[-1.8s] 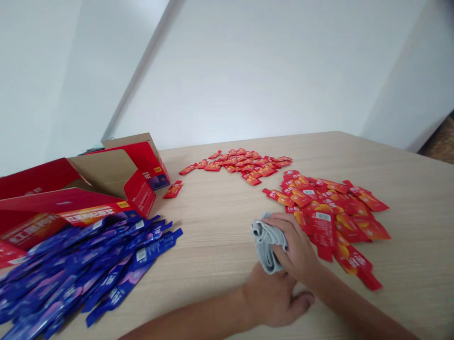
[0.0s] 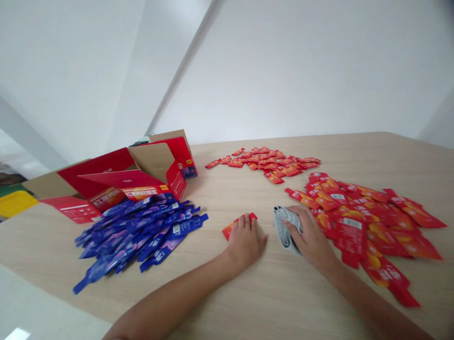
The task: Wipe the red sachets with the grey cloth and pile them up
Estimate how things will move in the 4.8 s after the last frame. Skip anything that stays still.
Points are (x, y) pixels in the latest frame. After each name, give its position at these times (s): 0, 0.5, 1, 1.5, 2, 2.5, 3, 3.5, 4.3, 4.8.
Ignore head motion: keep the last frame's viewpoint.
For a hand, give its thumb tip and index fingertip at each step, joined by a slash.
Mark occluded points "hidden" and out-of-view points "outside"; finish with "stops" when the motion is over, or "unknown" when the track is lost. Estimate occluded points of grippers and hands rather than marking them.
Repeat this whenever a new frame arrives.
grey cloth: (287, 228) (283, 229) (282, 229) (266, 237) (261, 233) (263, 233) (259, 239) (258, 239) (238, 270) (244, 258)
red sachet with orange fruit print: (238, 226) (238, 238) (240, 245) (249, 260) (249, 263) (248, 263) (246, 265) (246, 264) (246, 264) (244, 270)
left hand: (266, 237)/(255, 221) (241, 289)/(246, 262) (247, 292)/(249, 253) outside/(259, 291) outside/(255, 296) outside/(252, 299) outside/(251, 299) stops
right hand: (287, 222)/(285, 212) (284, 223)/(281, 214) (281, 223)/(279, 215) (266, 234)/(261, 223) (264, 235)/(258, 225) (265, 236)/(259, 226) (263, 241)/(256, 230) (263, 241)/(256, 231) (252, 261)/(239, 250) (254, 254)/(244, 242)

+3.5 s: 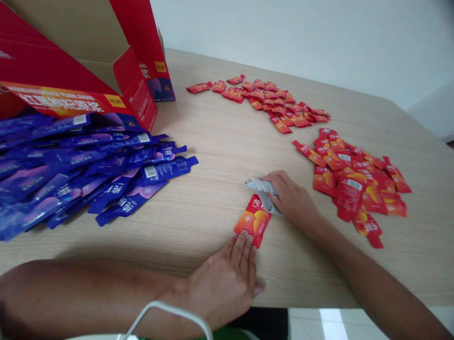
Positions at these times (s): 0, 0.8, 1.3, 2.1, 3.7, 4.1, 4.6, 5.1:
grey cloth: (262, 192) (241, 224) (250, 213) (251, 206) (437, 212) (404, 199) (336, 212) (294, 203)
red sachet with orange fruit print: (253, 220) (252, 219) (249, 225) (251, 221) (352, 143) (360, 159) hidden hidden
left hand: (265, 286)/(254, 250) (265, 286)/(252, 252) (266, 284)/(253, 252) (266, 286)/(255, 249) (352, 164)/(358, 155) (348, 173)/(371, 169) (260, 143)/(262, 130) (286, 134)/(285, 122)
right hand: (267, 195)/(260, 183) (258, 216)/(244, 205) (262, 209)/(251, 196) (258, 206)/(249, 195) (405, 215)/outside (390, 202)/(426, 173) (333, 214)/(351, 191) (298, 210)/(308, 182)

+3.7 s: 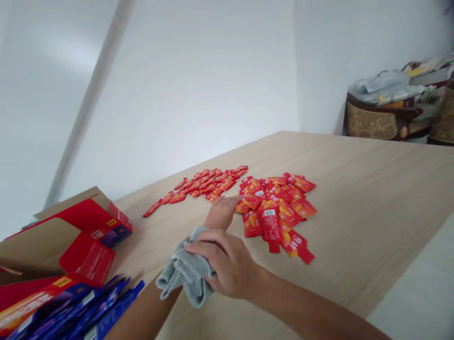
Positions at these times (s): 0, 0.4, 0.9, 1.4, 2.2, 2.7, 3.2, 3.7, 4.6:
grey cloth: (186, 270) (190, 264) (186, 289) (190, 289) (211, 253) (213, 261) (208, 265) (194, 324) (181, 339)
red sachet with orange fruit print: (233, 199) (265, 192) hidden hidden hidden hidden hidden hidden hidden
red sachet with orange fruit print: (213, 197) (213, 197) (213, 197) (215, 198) (186, 266) (190, 331) (188, 333) outside outside
left hand: (243, 211)/(244, 202) (267, 206)/(278, 194) (198, 228)/(196, 217) (221, 202)/(216, 195) (194, 283)/(196, 270) outside outside outside outside
right hand: (201, 270)/(186, 247) (203, 261)/(190, 243) (201, 285)/(182, 269) (208, 289)/(186, 266) (213, 248)/(206, 234) (212, 254)/(208, 244) (208, 260)/(202, 249) (203, 310)/(187, 310) (191, 329)/(173, 321)

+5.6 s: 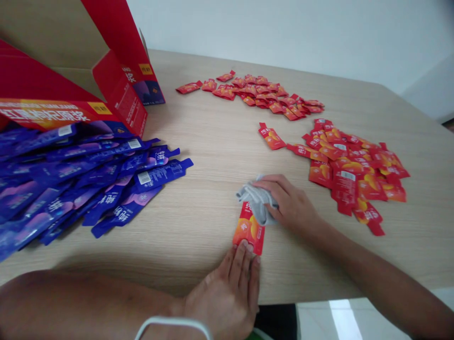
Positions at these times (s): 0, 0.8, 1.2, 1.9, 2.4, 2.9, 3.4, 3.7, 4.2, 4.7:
grey cloth: (258, 200) (237, 243) (254, 195) (294, 169) (316, 171) (453, 207) (416, 185) (389, 207) (297, 211) (318, 191)
red sachet with orange fruit print: (250, 227) (250, 221) (251, 224) (258, 221) (248, 192) (347, 121) (344, 140) hidden hidden hidden
left hand: (260, 300)/(259, 261) (254, 292)/(254, 267) (258, 296)/(259, 262) (264, 255)/(271, 216) (238, 207)/(249, 191) (348, 136)/(359, 124) (333, 155)/(350, 151) (270, 151)/(269, 144) (276, 133)/(274, 123) unknown
right hand: (267, 199)/(252, 186) (249, 234)/(233, 228) (261, 194)/(251, 183) (298, 169)/(298, 149) (314, 173)/(329, 146) (413, 202)/outside (394, 184)/(441, 153) (376, 203)/(409, 178) (299, 224)/(303, 206) (317, 193)/(325, 168)

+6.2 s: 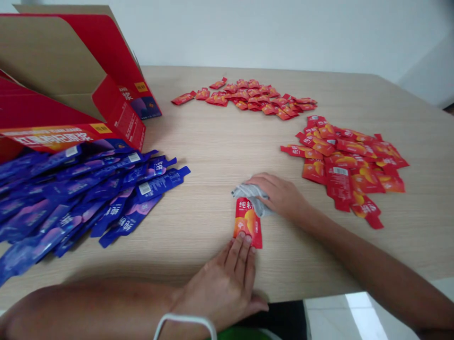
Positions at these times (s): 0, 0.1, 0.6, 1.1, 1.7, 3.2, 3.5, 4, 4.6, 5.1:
grey cloth: (252, 196) (257, 193) (255, 193) (249, 202) (254, 192) (235, 245) (249, 198) (238, 224) (275, 177) (298, 169)
red sachet with orange fruit print: (248, 223) (248, 223) (246, 224) (244, 226) (243, 225) (242, 222) (244, 225) (240, 231) (253, 223) (264, 223)
left hand: (269, 311)/(254, 252) (270, 316)/(253, 252) (267, 314)/(253, 257) (257, 292)/(252, 258) (252, 287)/(251, 258) (252, 288)/(251, 259) (253, 290)/(253, 257) (256, 294)/(253, 259) (259, 250)/(261, 219) (235, 228)/(261, 208)
right hand: (256, 197)/(246, 187) (259, 192)/(251, 180) (257, 192)/(250, 182) (252, 204)/(243, 194) (258, 194)/(251, 184) (246, 234)/(232, 226) (253, 197)/(245, 187) (246, 220)/(233, 213) (279, 174)/(275, 158) (299, 167)/(301, 150)

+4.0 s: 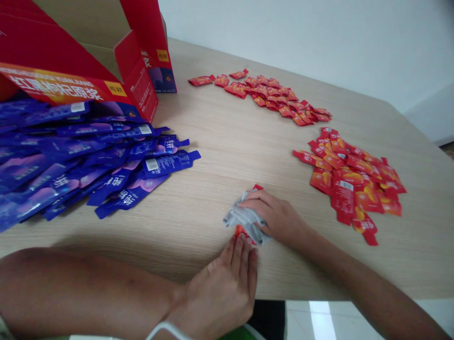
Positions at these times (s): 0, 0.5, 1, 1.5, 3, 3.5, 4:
grey cloth: (244, 218) (292, 178) (319, 174) (447, 220) (298, 201) hidden hidden
red sachet with orange fruit print: (247, 225) (258, 217) (257, 215) (361, 132) hidden hidden hidden
red sachet with orange fruit print: hidden hidden hidden hidden (269, 98) (260, 98) (263, 101)
left hand: (254, 289)/(255, 254) (264, 247)/(271, 217) (240, 221)/(272, 205) (341, 143)/(364, 133) (273, 123)/(273, 111) (263, 107)/(259, 98) (266, 110)/(261, 102)
right hand: (253, 215)/(240, 206) (296, 175)/(296, 159) (320, 172)/(327, 155) (409, 218)/outside (298, 225)/(306, 213) unknown

